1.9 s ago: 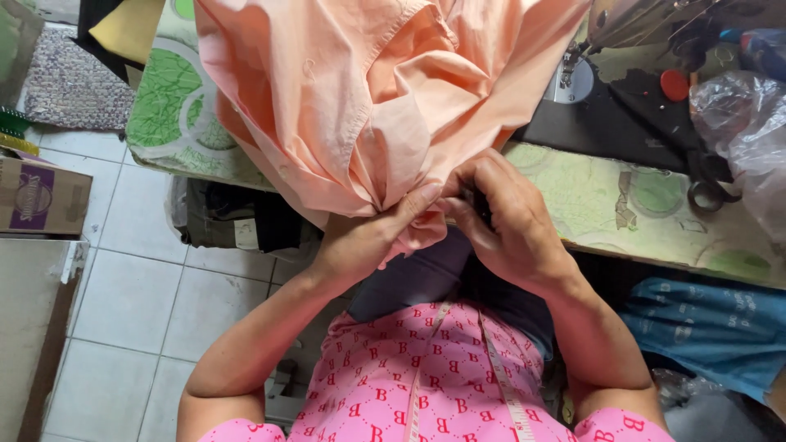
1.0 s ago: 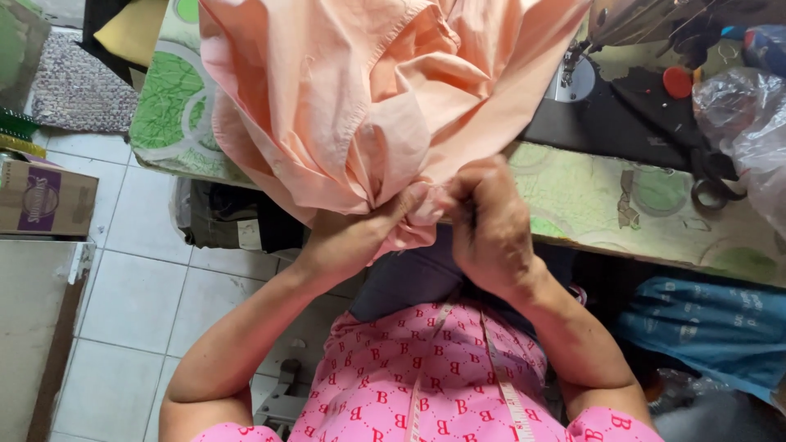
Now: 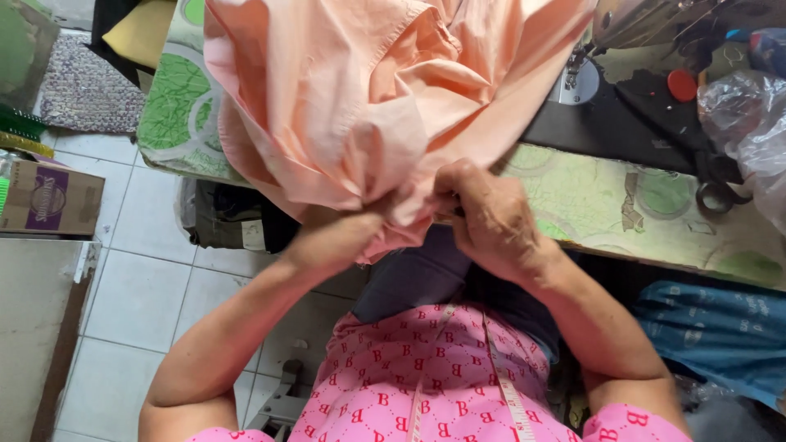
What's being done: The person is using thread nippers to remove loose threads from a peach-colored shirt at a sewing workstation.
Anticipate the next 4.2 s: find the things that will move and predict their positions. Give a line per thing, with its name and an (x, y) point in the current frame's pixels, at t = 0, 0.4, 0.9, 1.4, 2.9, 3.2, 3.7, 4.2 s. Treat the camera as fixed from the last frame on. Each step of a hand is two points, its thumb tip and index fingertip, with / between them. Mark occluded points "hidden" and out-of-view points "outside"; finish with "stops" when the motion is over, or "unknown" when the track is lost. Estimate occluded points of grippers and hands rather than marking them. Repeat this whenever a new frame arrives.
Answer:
peach shirt: (381, 108) (362, 101) (382, 132) (372, 135) (369, 138) (378, 135) (373, 125) (336, 93)
black thread nippers: (454, 206) (541, 185) (513, 276) (434, 202) (419, 201) (413, 211) (435, 130) (464, 22)
left hand: (395, 175)/(348, 142) (311, 142)/(382, 153) (386, 189)/(393, 181) (398, 244)/(397, 223) (392, 248)/(392, 233) (390, 242)/(390, 238) (399, 205)/(378, 187) (338, 126)/(352, 108)
right hand: (441, 187)/(445, 183) (484, 149)/(463, 128) (501, 279)/(484, 247) (424, 214)/(421, 201) (408, 178)/(407, 173) (413, 198)/(406, 190) (455, 346)/(448, 341) (425, 23)/(422, 5)

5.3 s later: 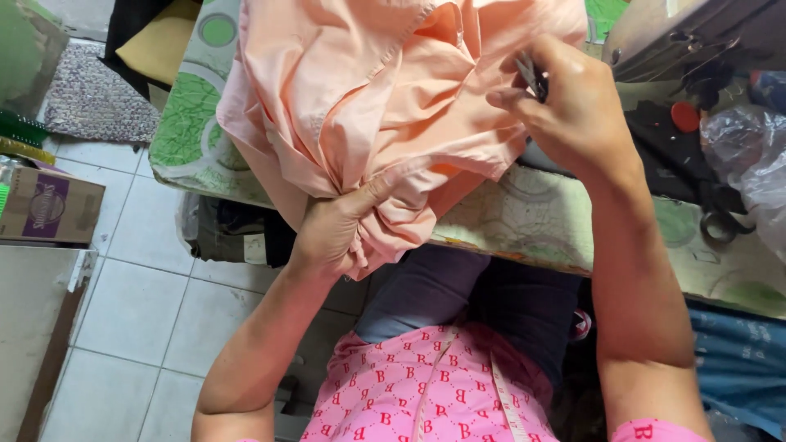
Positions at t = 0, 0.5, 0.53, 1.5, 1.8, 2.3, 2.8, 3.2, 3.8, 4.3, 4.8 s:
peach shirt: (387, 110) (391, 116) (391, 116) (392, 119) (395, 121) (395, 119) (382, 109) (395, 120) (388, 150) stops
black thread nippers: (533, 77) (474, 210) (472, 211) (514, 202) (491, 212) (480, 208) (580, 174) (488, 191) (449, 213) (447, 215) (468, 185)
left hand: (392, 172)/(406, 193) (418, 177)/(450, 203) (418, 178)/(447, 204) (434, 192)/(434, 230) (435, 187)/(424, 230) (434, 181)/(414, 227) (395, 200)/(384, 193) (424, 204)/(427, 206) (417, 262)/(414, 239) (408, 263)/(413, 242) (406, 266)/(409, 248)
right hand: (501, 96)/(516, 80) (451, 210)/(453, 197) (448, 209)/(449, 196) (483, 198)/(476, 199) (457, 187)/(462, 182) (452, 193)/(455, 201) (526, 145)/(519, 140) (486, 201)/(481, 188) (444, 242)/(448, 213) (439, 220)/(437, 214) (427, 205)/(440, 190)

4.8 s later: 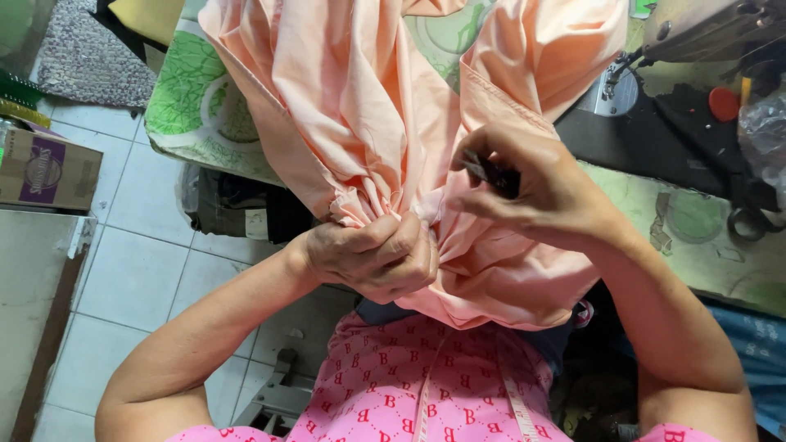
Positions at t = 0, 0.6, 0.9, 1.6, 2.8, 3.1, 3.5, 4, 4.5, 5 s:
peach shirt: (405, 135) (407, 133) (412, 130) (401, 98) (419, 69) (420, 73) (423, 74) (425, 75) (423, 76) (398, 73)
black thread nippers: (494, 174) (456, 191) (436, 204) hidden (545, 180) (529, 181) (524, 178) (543, 176) (508, 183) (681, 145)
left hand: (422, 259)/(425, 239) (423, 254)/(428, 234) (429, 260)/(427, 246) (394, 190)/(400, 167) (503, 121)/(491, 137) (495, 129)/(489, 144) (494, 132)/(490, 155) (492, 147)/(481, 126) (465, 136)/(440, 98) (433, 185)/(406, 132)
right hand: (447, 194)/(462, 178) (459, 171)/(461, 170) (435, 217)/(437, 192) (509, 246)/(488, 236) (512, 170)/(520, 152) (500, 167)/(508, 158) (509, 162)/(512, 157) (505, 149)/(522, 150) (497, 164)/(497, 173) (595, 113)/(619, 86)

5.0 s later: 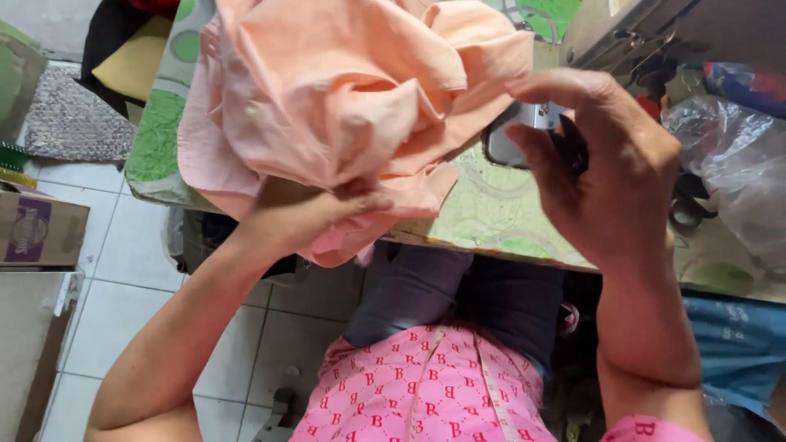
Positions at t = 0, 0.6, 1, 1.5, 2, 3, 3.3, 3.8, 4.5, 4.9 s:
peach shirt: (350, 110) (381, 111) (367, 148) (353, 157) (352, 155) (353, 158) (356, 159) (361, 163) (340, 117) (329, 100)
black thread nippers: (569, 147) (508, 207) (454, 205) (446, 207) (411, 211) (403, 219) (425, 199) (441, 185) (467, 162) hidden
left hand: (391, 203)/(365, 160) (388, 131)/(383, 135) (399, 242)/(393, 227) (383, 253)/(384, 236) (381, 258)/(383, 240) (375, 266)/(378, 247) (372, 259)/(372, 248) (358, 257)/(353, 258) (348, 211)/(375, 157) (323, 109)/(350, 107)
right hand: (500, 128)/(514, 106) (483, 207)/(493, 188) (442, 201)/(421, 184) (425, 227)/(423, 203) (411, 214)/(413, 216) (396, 224)/(390, 217) (408, 197)/(403, 188) (451, 175)/(430, 150) (445, 168)/(465, 152) (440, 90)/(446, 109)

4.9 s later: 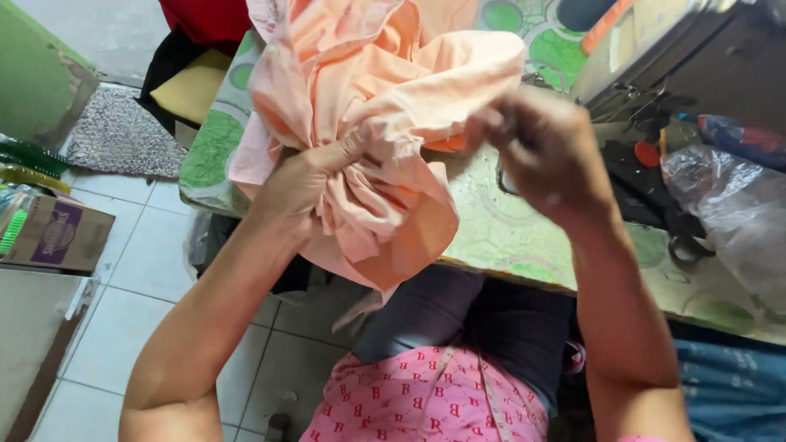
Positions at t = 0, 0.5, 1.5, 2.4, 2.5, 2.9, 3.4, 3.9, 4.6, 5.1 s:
peach shirt: (375, 123) (388, 121) (392, 121) (373, 120) (380, 127) (376, 135) (379, 130) (366, 115) (392, 132) (399, 136)
black thread nippers: hidden hidden (501, 150) (486, 202) (484, 211) (482, 229) (470, 239) (526, 136) (508, 207) (539, 212)
left hand: (370, 129)/(390, 130) (452, 148)/(430, 138) (443, 152)/(423, 146) (354, 88)/(349, 63) (353, 107)/(365, 99) (345, 143)/(350, 135) (345, 154)/(352, 148) (341, 107)/(346, 96) (459, 180)/(439, 160) (471, 184)/(445, 210)
right hand: (470, 118)/(473, 135) (478, 177)/(475, 173) (454, 170)/(466, 154) (444, 210)/(463, 203) (440, 217)/(453, 211) (437, 230)/(451, 224) (438, 232)/(446, 225) (504, 136)/(500, 130) (481, 188)/(469, 193) (503, 196)/(502, 194)

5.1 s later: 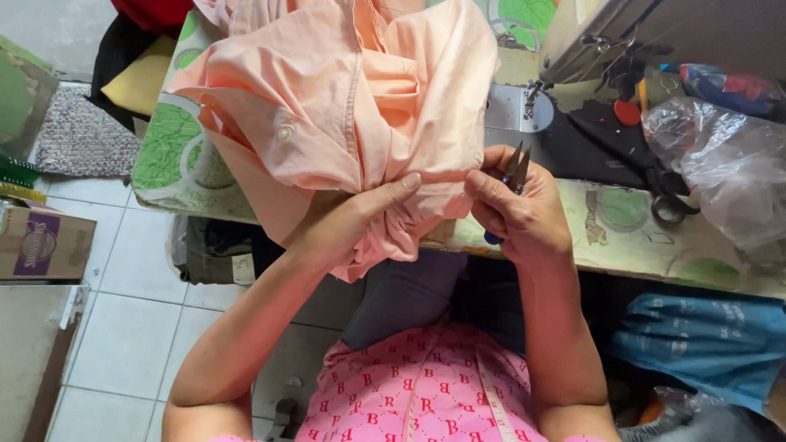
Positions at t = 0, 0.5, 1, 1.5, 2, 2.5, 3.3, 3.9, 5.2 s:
peach shirt: (350, 117) (349, 123) (355, 127) (355, 132) (355, 133) (346, 126) (344, 121) (327, 124) (319, 130)
black thread nippers: (510, 187) (520, 197) (483, 233) (474, 237) (490, 231) (486, 187) (480, 116) (507, 71) (515, 126)
left hand: (430, 165)/(409, 194) (436, 194)/(404, 237) (448, 199)/(430, 247) (447, 200)/(428, 245) (442, 201)/(415, 252) (424, 200)/(420, 226) (395, 188)/(376, 210) (288, 183)/(309, 175) (368, 121)/(363, 134)
right hand: (471, 173)/(470, 170) (477, 184)/(494, 166) (460, 230)/(463, 217) (455, 232)/(456, 224) (468, 228)/(467, 222) (473, 161)/(466, 154) (440, 129)/(441, 124) (483, 83)/(486, 54) (469, 120)/(467, 124)

